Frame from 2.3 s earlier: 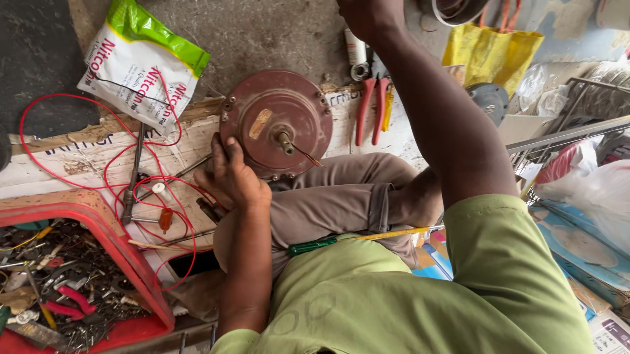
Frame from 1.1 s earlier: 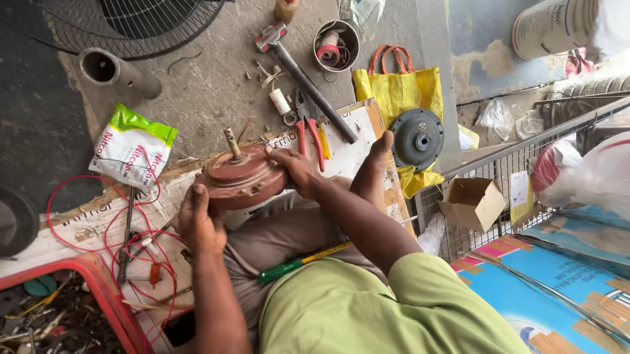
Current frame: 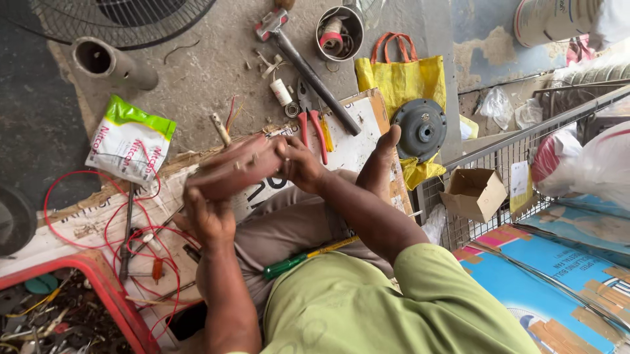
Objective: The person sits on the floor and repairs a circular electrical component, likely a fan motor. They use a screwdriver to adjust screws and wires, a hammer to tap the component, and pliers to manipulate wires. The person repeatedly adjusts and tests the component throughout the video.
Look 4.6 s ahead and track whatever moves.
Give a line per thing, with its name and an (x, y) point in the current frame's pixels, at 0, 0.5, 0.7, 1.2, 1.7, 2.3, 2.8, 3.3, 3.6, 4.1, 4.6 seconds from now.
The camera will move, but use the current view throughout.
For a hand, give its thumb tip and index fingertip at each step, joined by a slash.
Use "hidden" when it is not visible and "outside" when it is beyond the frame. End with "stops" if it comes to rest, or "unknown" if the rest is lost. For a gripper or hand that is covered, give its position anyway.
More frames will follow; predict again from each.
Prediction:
round maroon fan motor: (236, 167) (238, 159) (238, 161) (236, 159) (250, 157) (252, 153) (247, 138) (246, 122) (251, 123) (249, 121) (245, 119)
left hand: (189, 193)/(195, 169) (185, 176)/(201, 159) (185, 174)/(203, 153) (182, 172)/(197, 153) (202, 179)/(205, 166) (202, 171)/(195, 159) (226, 160)/(200, 155) (215, 136)/(187, 128) (216, 144)/(193, 136) (210, 149)/(187, 141) (215, 140)/(189, 128)
right hand: (277, 139)/(264, 136) (278, 123)/(262, 132) (274, 126)/(260, 130) (277, 125)/(262, 133) (294, 125)/(273, 135) (295, 123)/(279, 126) (286, 123)/(288, 104) (281, 104)/(289, 80) (286, 112)/(293, 81) (287, 120)/(296, 85) (282, 109)/(293, 77)

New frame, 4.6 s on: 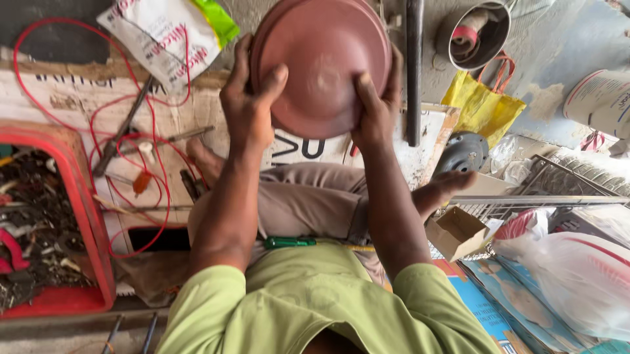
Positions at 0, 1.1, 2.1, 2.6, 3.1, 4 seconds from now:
round maroon fan motor: (321, 67) (319, 68) (310, 114) (305, 116) (283, 145) (286, 148)
hammer with dark handle: (414, 51) (414, 51) (414, 51) (414, 51) (414, 51) (416, 66)
left hand: (278, 76)/(251, 38) (266, 79)/(242, 46) (251, 95)/(243, 96) (239, 93)/(251, 81) (283, 151)/(246, 113) (300, 136)/(284, 132)
right hand: (367, 81)/(394, 48) (362, 91)/(388, 50) (374, 89)/(356, 81) (361, 86)/(347, 85) (330, 135)/(327, 123) (406, 85)/(408, 82)

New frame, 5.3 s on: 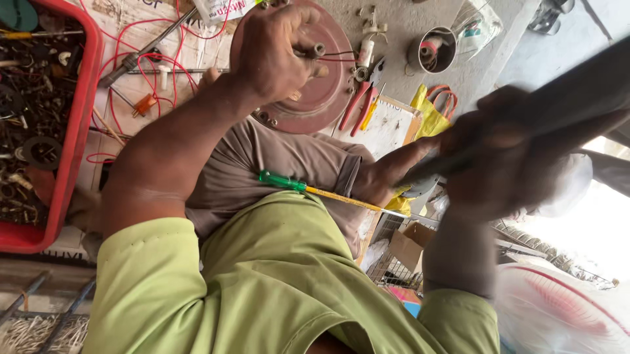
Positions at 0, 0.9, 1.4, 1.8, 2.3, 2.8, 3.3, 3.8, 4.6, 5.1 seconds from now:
round maroon fan motor: (294, 65) (285, 65) (286, 64) (284, 66) (288, 69) (306, 54) (296, 71) (285, 73) (296, 74) (288, 76)
hammer with dark handle: (561, 103) (416, 106) (372, 129) (367, 131) (376, 143) (382, 96) (423, 96) (409, 109) (509, 98) (377, 118)
left hand: (327, 69)/(319, 16) (305, 71)/(310, 40) (305, 73)/(307, 54) (299, 77)/(303, 59) (312, 77)/(311, 44) (339, 69)/(333, 9) (338, 74)/(330, 24) (312, 84)/(301, 37) (329, 73)/(318, 49) (309, 86)/(305, 50)
right hand: (454, 126)/(439, 124) (414, 125)/(427, 97) (369, 135)/(376, 118) (364, 137)/(372, 122) (369, 146)/(374, 127) (381, 125)/(386, 88) (403, 115)/(399, 102) (396, 128)/(417, 94) (390, 134)/(392, 136) (371, 140)/(386, 108)

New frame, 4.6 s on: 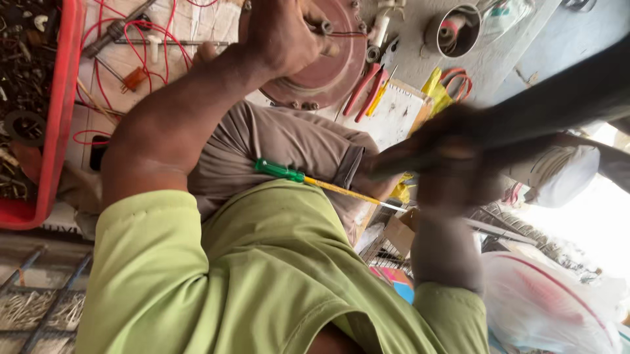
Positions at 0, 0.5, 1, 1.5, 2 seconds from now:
hammer with dark handle: (551, 108) (391, 110) (374, 116) (569, 99) (576, 105)
left hand: (340, 48)/(330, 20) (317, 61)/(315, 18) (314, 58)/(310, 26) (331, 53)/(329, 8) (339, 54)/outside
right hand: (403, 128)/(406, 131) (381, 128)/(400, 94) (367, 132)/(382, 103) (438, 132)/(445, 108) (463, 131)/(456, 121)

